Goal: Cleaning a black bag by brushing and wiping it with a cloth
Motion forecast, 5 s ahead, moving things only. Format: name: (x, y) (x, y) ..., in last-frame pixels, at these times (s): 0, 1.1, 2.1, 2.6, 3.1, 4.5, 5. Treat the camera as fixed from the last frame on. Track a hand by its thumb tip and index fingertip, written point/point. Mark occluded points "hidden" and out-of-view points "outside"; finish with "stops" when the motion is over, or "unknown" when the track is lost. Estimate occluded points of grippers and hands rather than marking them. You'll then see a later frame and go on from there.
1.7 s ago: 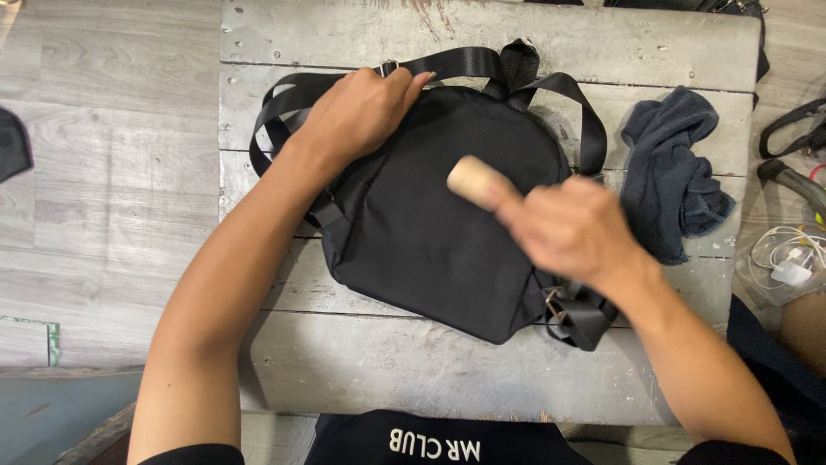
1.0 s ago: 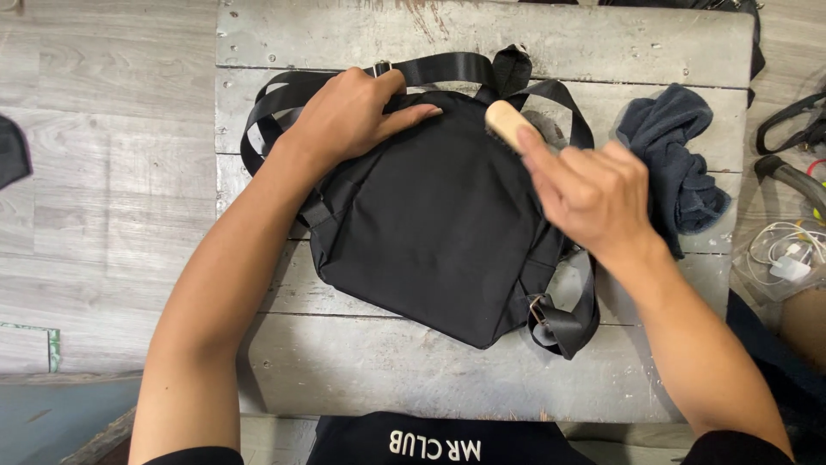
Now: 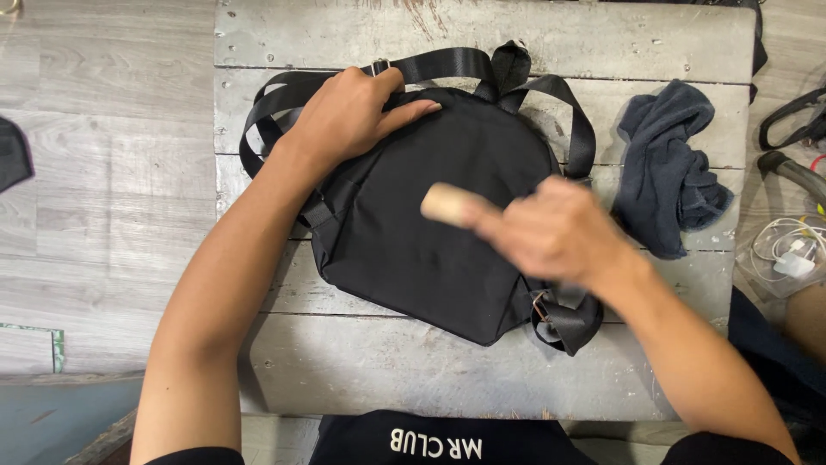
black backpack: (436, 214) (446, 203) (448, 201) (447, 203) (443, 201) (448, 199) (452, 202)
wooden hand brush: (472, 213) (450, 245) (507, 220) (547, 140) (526, 171) (551, 196) (501, 272)
left hand: (429, 108)/(383, 103) (429, 90)/(382, 95) stops
right hand: (495, 216)/(465, 201) (474, 248)/(438, 235) (542, 212)/(498, 214) (551, 157)/(546, 129) (549, 177)/(525, 162) (570, 211)/(551, 187) (522, 279)/(490, 270)

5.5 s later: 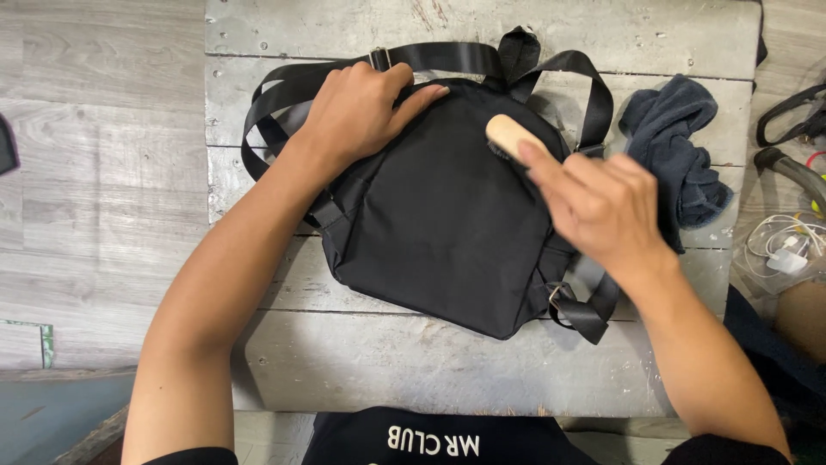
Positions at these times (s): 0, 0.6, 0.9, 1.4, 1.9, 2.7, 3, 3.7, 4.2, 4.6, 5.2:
black backpack: (445, 207) (463, 208) (474, 209) (472, 210) (472, 214) (474, 214) (471, 217) (469, 214) (467, 213) (464, 215) (471, 215)
wooden hand brush: (530, 152) (479, 215) (457, 243) (430, 201) (438, 251) (418, 275) (410, 281) (424, 234) (458, 260) (473, 187) (419, 304)
left hand: (438, 91)/(385, 101) (444, 90)/(398, 95) (450, 91)/(404, 100) (448, 93)/(400, 103) (450, 96)/(403, 105) (452, 98)/(403, 102) (455, 101)/(406, 105) (452, 95)/(405, 103) stops
right hand: (537, 164)/(522, 144) (511, 215)/(478, 210) (485, 250)/(446, 236) (448, 208)/(423, 182) (456, 258)/(425, 241) (442, 270)/(400, 265) (432, 285)/(397, 271) (442, 239)/(413, 220) (488, 264)/(444, 258) (488, 198)/(468, 173) (442, 313)/(398, 301)

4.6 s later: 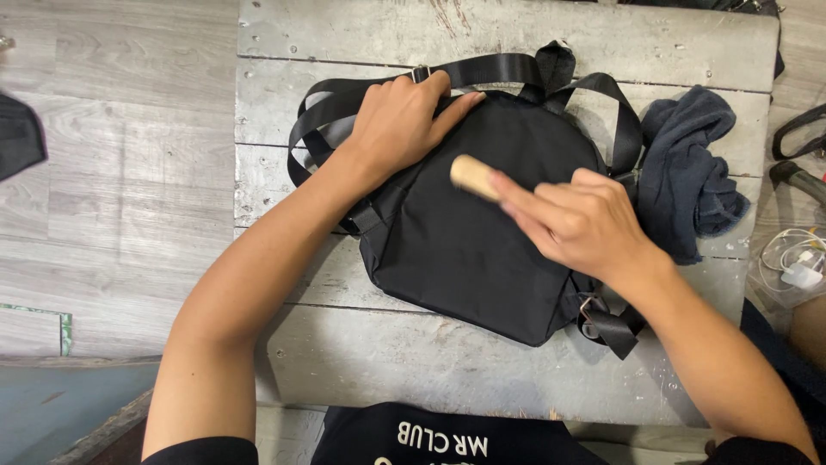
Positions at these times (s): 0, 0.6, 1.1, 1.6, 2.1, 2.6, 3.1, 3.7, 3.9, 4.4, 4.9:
black backpack: (484, 217) (491, 216) (487, 216) (483, 218) (481, 214) (466, 203) (464, 200) (463, 164) (471, 135) (467, 148) (482, 209)
wooden hand brush: (496, 189) (439, 301) (476, 265) (505, 186) (543, 169) (499, 265) (554, 170) (554, 242) (566, 205) (504, 217) (541, 181)
left hand: (476, 99)/(432, 102) (475, 98)/(430, 106) (476, 98)/(428, 106) (476, 101)/(431, 106) (477, 96)/(427, 103) (456, 88)/(407, 90) (456, 86)/(406, 88) (425, 52)/(379, 63) (385, 40)/(350, 71) (439, 74)/(393, 27) (453, 154)/(416, 86)
right hand: (510, 200)/(492, 175) (462, 311)/(420, 297) (496, 280)/(465, 254) (515, 203)/(507, 158) (555, 187)/(552, 142) (514, 281)/(486, 254) (565, 181)/(562, 151) (569, 260)/(568, 229) (574, 217)/(574, 189) (517, 228)/(509, 207) (550, 191)/(555, 156)

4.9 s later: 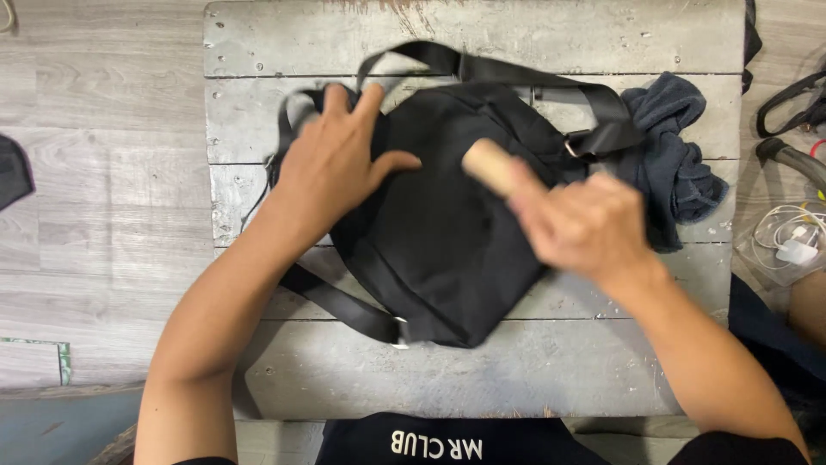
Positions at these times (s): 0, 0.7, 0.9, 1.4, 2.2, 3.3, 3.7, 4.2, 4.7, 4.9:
black backpack: (454, 213) (483, 220) (481, 227) (481, 230) (479, 234) (467, 213) (463, 205) (459, 196) stops
wooden hand brush: (508, 181) (425, 272) (495, 140) (437, 190) (477, 166) (503, 154) (495, 169) (521, 150) (460, 237) (487, 199)
left hand: (421, 160)/(378, 95) (407, 120)/(391, 138) (413, 125)/(399, 143) (404, 125)/(400, 139) (422, 123)/(394, 135) (419, 117)/(373, 108) (414, 109)/(363, 101) (409, 103)/(357, 97) (406, 97)/(354, 92) (404, 98)/(351, 89)
right hand: (520, 190)/(519, 156) (450, 283)/(421, 266) (504, 167)/(489, 131) (453, 215)/(454, 209) (477, 206)/(462, 169) (526, 170)/(504, 135) (514, 184)/(497, 150) (534, 173)/(521, 135) (495, 242)/(451, 229) (512, 204)/(483, 183)

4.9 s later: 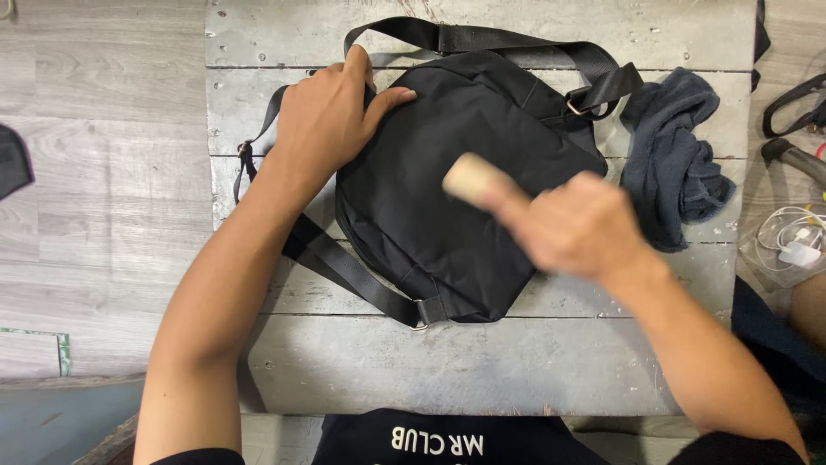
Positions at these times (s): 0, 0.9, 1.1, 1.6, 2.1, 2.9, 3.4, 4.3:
wooden hand brush: (493, 194) (532, 159) (470, 237) (460, 263) (470, 258) (480, 247) (473, 263) (497, 219)
left hand: (411, 91)/(357, 81) (402, 82)/(351, 74) (402, 79)/(349, 72) (399, 77)/(349, 74) (393, 70)/(350, 77) stops
right hand: (518, 200)/(490, 178) (546, 176)/(537, 136) (510, 247)/(463, 232) (484, 275)/(455, 255) (497, 264)/(467, 252) (499, 258)/(478, 246) (503, 270)/(469, 259) (516, 227)/(495, 207)

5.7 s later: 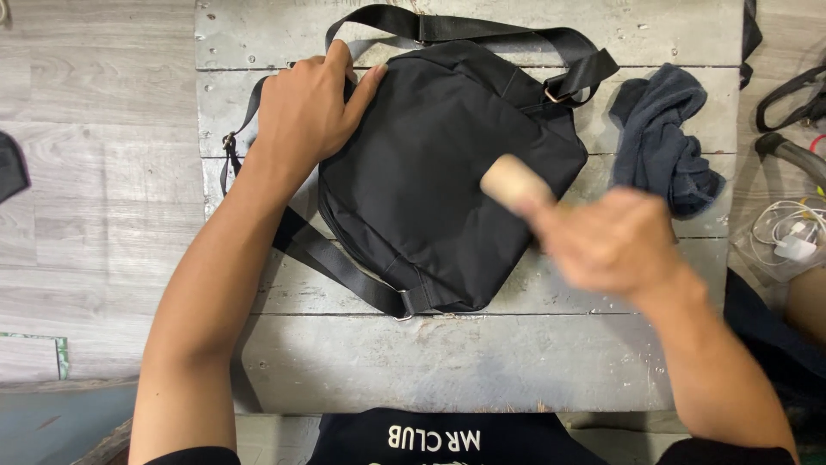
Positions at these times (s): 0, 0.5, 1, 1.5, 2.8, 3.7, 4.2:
wooden hand brush: (529, 198) (473, 256) (492, 224) (543, 160) (495, 221) (544, 168) (573, 162)
right hand: (535, 215)/(520, 188) (499, 273)/(469, 255) (522, 232)/(493, 218) (562, 178)/(542, 154) (515, 237)/(499, 216) (568, 179)/(550, 160) (607, 190)/(558, 156)

